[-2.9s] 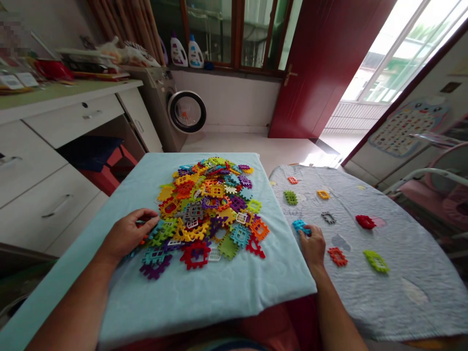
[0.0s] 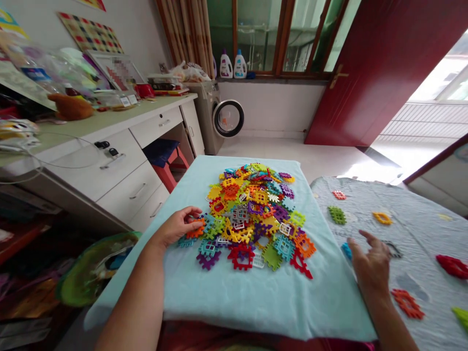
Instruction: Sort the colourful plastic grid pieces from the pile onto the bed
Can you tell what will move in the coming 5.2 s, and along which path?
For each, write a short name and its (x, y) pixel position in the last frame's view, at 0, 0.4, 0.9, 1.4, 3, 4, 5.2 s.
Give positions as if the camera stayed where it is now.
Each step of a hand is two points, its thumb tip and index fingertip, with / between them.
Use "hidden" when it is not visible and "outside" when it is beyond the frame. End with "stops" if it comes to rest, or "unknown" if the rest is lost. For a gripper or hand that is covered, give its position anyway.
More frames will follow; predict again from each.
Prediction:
orange window grid piece: (195, 229) (194, 228) (208, 212) (244, 229) (340, 194) stops
teal grid piece: hidden hidden hidden (194, 230) (194, 230) (194, 230) (205, 220)
left hand: (204, 224)/(202, 214) (205, 218)/(201, 209) (208, 209)/(204, 203) (242, 224)/(239, 218) (192, 216)/(192, 216) (201, 216)/(199, 217) (201, 225)/(202, 217)
right hand: (346, 238)/(349, 229) (290, 247)/(285, 239) (293, 247)/(287, 242) (257, 249)/(265, 219) (336, 195)/(346, 195) (343, 203)/(352, 199) (292, 221)/(291, 216)

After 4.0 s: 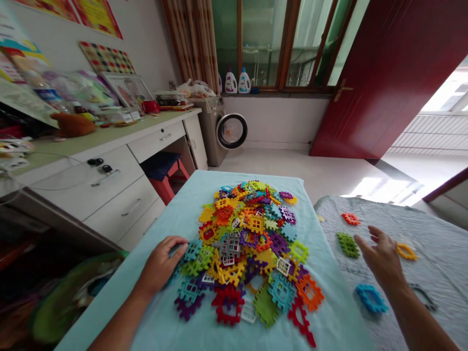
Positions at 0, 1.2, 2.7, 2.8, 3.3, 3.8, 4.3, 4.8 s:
teal grid piece: (192, 251) (196, 245) (195, 243) (195, 244) (200, 230) (174, 260) (179, 245) (201, 243)
left hand: (187, 244)/(187, 244) (186, 257)/(189, 246) (184, 256)/(187, 238) (190, 263)/(194, 240) (193, 239)/(200, 229) (178, 277)/(183, 250) (186, 265)/(181, 241) (205, 261)/(200, 238)
right hand: (355, 233)/(365, 227) (292, 257)/(291, 249) (293, 260)/(290, 254) (292, 260)/(288, 255) (292, 260)/(288, 256) (294, 261)/(288, 257) (294, 261)/(287, 259) (310, 260)/(304, 254)

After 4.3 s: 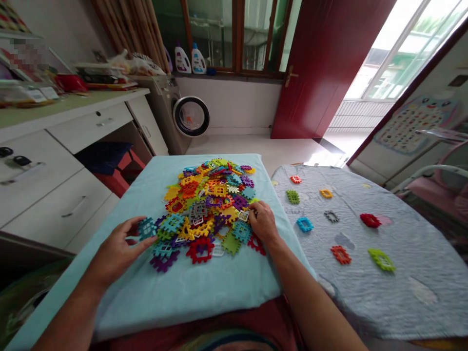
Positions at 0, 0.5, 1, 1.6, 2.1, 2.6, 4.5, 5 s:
teal grid piece: (148, 228) (169, 222) (166, 221) (165, 222) (166, 222) (167, 222) hidden (167, 222)
light blue window grid piece: (241, 231) (241, 231) (241, 232) (243, 225) (257, 218) (248, 228) stops
left hand: (157, 234)/(148, 219) (175, 228)/(168, 213) (172, 227)/(162, 213) (169, 227)/(162, 213) (167, 227)/(164, 216) (166, 228)/(164, 217) (198, 223)/(193, 206) (212, 224)/(207, 208)
right hand: (252, 211)/(247, 211) (262, 207)/(259, 205) (240, 225)/(241, 223) (247, 228)/(242, 217) (257, 218)/(259, 212) (249, 225)/(248, 219) (344, 258)/(351, 253) (336, 255)/(349, 250)

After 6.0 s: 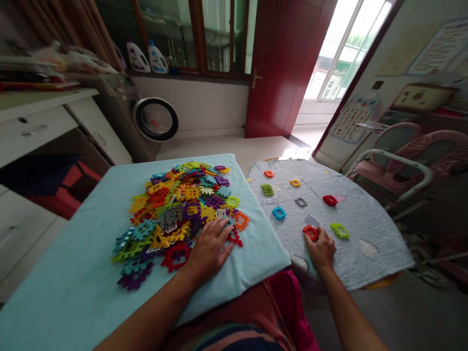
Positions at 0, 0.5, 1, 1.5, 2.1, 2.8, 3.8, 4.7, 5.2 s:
orange round-hole frame piece: hidden hidden hidden hidden (187, 196) (184, 196) (209, 185) (234, 183) (233, 191)
left hand: (229, 244)/(233, 228) (221, 245)/(223, 226) (202, 232)/(206, 219) (195, 229)/(194, 209) (192, 226)/(192, 211) (190, 223)/(187, 209) (183, 211)/(179, 198) (175, 214)/(174, 204) (176, 214)/(173, 205)
right hand: (306, 233)/(316, 227) (287, 215)/(293, 205) (203, 198)/(195, 191) (201, 210)/(192, 211) (191, 198)/(188, 200) (182, 202)/(190, 197) (214, 186)/(213, 186) (241, 183)/(231, 179) (226, 199)/(236, 184)

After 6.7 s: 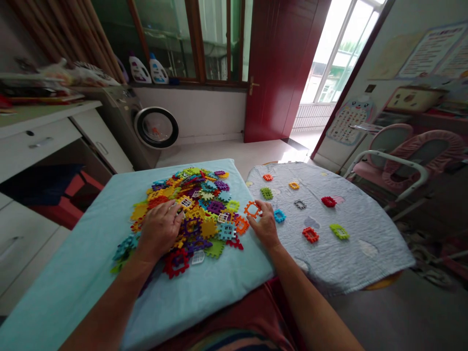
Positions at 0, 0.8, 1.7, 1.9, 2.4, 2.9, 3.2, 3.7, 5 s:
orange round-hole frame piece: (253, 210) (251, 211) (260, 205) (266, 198) (272, 180) (268, 174) stops
orange arched window piece: (241, 225) (241, 225) (241, 225) (241, 225) (241, 225) (241, 225) (241, 225) (241, 225) (248, 212)
left hand: (182, 213)/(182, 205) (236, 237)/(234, 222) (230, 234)/(234, 222) (231, 233)/(234, 222) (236, 228)/(238, 217) (235, 224)/(236, 212) (236, 225)/(235, 212) (234, 222)/(237, 213) (216, 229)/(216, 218)
right hand: (249, 216)/(252, 202) (246, 218)/(252, 206) (257, 213)/(260, 200) (264, 203)/(267, 194) (268, 182)/(272, 180) (266, 175)/(271, 174) (264, 177)/(271, 176) (279, 174)/(282, 173) (246, 214)/(247, 213)

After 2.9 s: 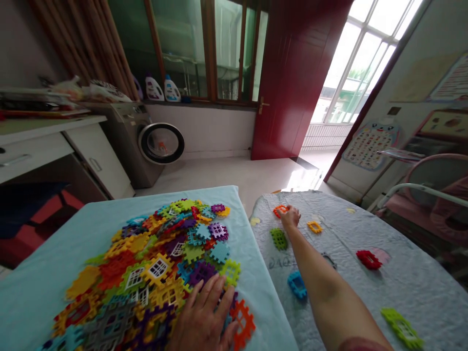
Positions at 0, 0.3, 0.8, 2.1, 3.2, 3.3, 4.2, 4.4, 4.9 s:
orange arched window piece: (241, 323) (241, 323) (241, 323) (255, 295) (250, 293) (250, 294) (253, 283) (253, 283) (257, 279)
left hand: (233, 315)/(235, 290) (233, 318)/(234, 288) (231, 311)/(237, 290) (198, 332)/(202, 303) stops
right hand: (278, 209)/(285, 208) (275, 212)/(283, 210) (297, 214)/(301, 212) (251, 299)/(253, 300) (247, 307)/(251, 281) (248, 306)/(251, 287) (251, 293)/(255, 273) (250, 295)/(256, 279) (255, 289)/(260, 270)

